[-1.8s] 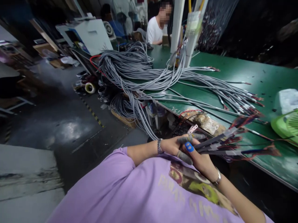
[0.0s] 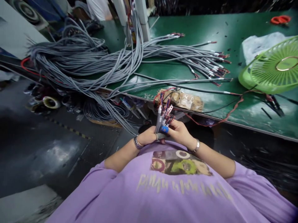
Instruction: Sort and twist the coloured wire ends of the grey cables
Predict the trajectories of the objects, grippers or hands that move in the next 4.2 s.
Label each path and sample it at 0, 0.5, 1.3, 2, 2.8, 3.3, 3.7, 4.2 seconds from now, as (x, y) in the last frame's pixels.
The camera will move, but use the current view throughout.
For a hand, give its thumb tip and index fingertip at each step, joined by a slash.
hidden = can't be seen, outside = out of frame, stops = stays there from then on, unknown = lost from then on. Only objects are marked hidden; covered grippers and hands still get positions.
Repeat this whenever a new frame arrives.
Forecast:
bunch of grey cables with coloured wire ends: (161, 121) (161, 125) (151, 119) (147, 118) (144, 122) (148, 119) (151, 119) (148, 119)
left hand: (169, 137)/(165, 140) (166, 136)/(163, 142) (163, 128)/(162, 135) (162, 123)/(160, 128) (158, 126)/(156, 130) (164, 128)/(159, 131) (165, 129)/(162, 135) (162, 126)/(160, 132)
right hand: (161, 128)/(162, 128) (166, 127)/(166, 125) (164, 126)/(166, 124) (163, 125)/(166, 128) (164, 121)/(168, 123) (158, 124)/(162, 125) (161, 124)/(163, 127) (160, 123)/(162, 125)

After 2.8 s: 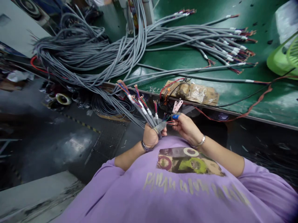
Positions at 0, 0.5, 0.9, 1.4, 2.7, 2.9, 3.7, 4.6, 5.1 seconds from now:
bunch of grey cables with coloured wire ends: (150, 118) (155, 114) (157, 115) (154, 114) (152, 115) (150, 116) (151, 116) (153, 115) (155, 116)
left hand: (166, 122)/(163, 126) (172, 124)/(166, 127) (174, 125)/(170, 131) (170, 122)/(167, 128) (168, 121)/(166, 128) (166, 121)/(166, 126) (167, 121)/(165, 127) (169, 124)/(166, 128) (171, 124)/(167, 128)
right hand: (172, 116)/(176, 118) (166, 121)/(170, 121) (168, 120)/(170, 123) (168, 120)/(170, 121) (166, 118)/(168, 120) (166, 120)/(170, 121) (172, 117)/(173, 119) (172, 117)/(174, 122) (169, 122)/(172, 123)

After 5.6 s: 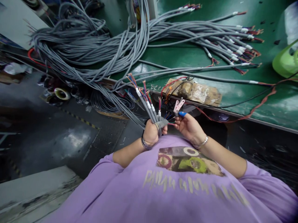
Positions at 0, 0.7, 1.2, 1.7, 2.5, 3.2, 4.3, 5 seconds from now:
bunch of grey cables with coloured wire ends: (152, 113) (161, 109) (159, 111) (158, 110) (160, 109) (156, 110) (154, 110) (157, 111)
left hand: (167, 120)/(165, 125) (176, 119)/(172, 123) (175, 123)/(170, 126) (174, 118)/(171, 121) stops
right hand: (178, 112)/(178, 115) (183, 95)/(176, 104) (186, 95)/(175, 107) (183, 94)/(174, 104) stops

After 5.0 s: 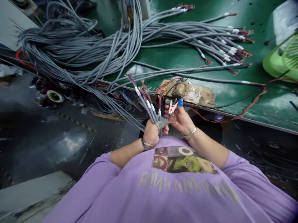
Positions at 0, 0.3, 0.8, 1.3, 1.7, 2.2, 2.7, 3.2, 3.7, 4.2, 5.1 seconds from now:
bunch of grey cables with coloured wire ends: (152, 113) (146, 116) (147, 114) (150, 113) (151, 113) (151, 117) (160, 116) (154, 118) (146, 117) (144, 116) (154, 110)
left hand: (168, 119)/(166, 124) (164, 122)/(162, 126) (165, 117)/(164, 121) (167, 117)/(166, 123) (167, 118)/(166, 123) (167, 125)/(164, 130) (174, 128)/(169, 134) (168, 128)/(167, 134) (162, 123)/(162, 128) (161, 120)/(160, 123) (168, 119)/(164, 123)
right hand: (177, 97)/(170, 104) (183, 96)/(169, 105) (177, 98)/(172, 108) (175, 98)/(171, 105) (177, 99)/(169, 106) (177, 115)/(174, 123) (172, 120)/(174, 124) (163, 122)/(165, 122) (165, 119)/(165, 123) (164, 126)/(168, 127) (179, 102)/(175, 110)

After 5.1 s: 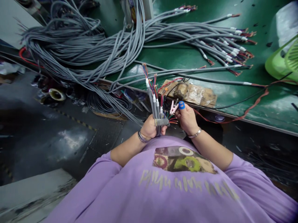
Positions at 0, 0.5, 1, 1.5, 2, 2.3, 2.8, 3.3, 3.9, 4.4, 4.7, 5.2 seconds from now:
bunch of grey cables with coloured wire ends: (156, 110) (161, 106) (159, 107) (153, 113) (155, 111) (154, 112) (157, 110) (155, 113) (153, 112) (154, 114) (149, 116) (151, 113)
right hand: (180, 102)/(177, 111) (181, 95)/(173, 107) (184, 97)/(170, 108) (177, 100)/(172, 109) (178, 100)/(171, 112) (178, 99)/(171, 108) (177, 101)/(170, 112) (182, 98)/(172, 107) (181, 98)/(171, 106) (181, 96)/(171, 105) (183, 96)/(172, 107) (179, 97)/(169, 106)

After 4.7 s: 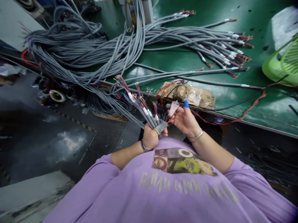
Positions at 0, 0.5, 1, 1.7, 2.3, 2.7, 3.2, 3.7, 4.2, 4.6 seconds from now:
bunch of grey cables with coloured wire ends: (149, 118) (151, 115) (154, 115) (155, 111) (155, 111) (153, 112) (151, 114) (150, 118) stops
left hand: (166, 122)/(165, 128) (169, 119)/(166, 124) (169, 120)/(168, 126) (170, 119)/(168, 123) (170, 117)/(169, 122) (169, 118)/(167, 123) (169, 121)/(167, 127) (167, 125)/(165, 132) stops
right hand: (182, 98)/(171, 108) (178, 99)/(168, 108) (176, 100)/(170, 105) (176, 100)/(170, 106) (177, 99)/(167, 109) (178, 99)/(171, 107) (181, 100)/(170, 108) (178, 117)/(171, 121) (168, 125)/(170, 124) (169, 124)/(171, 122)

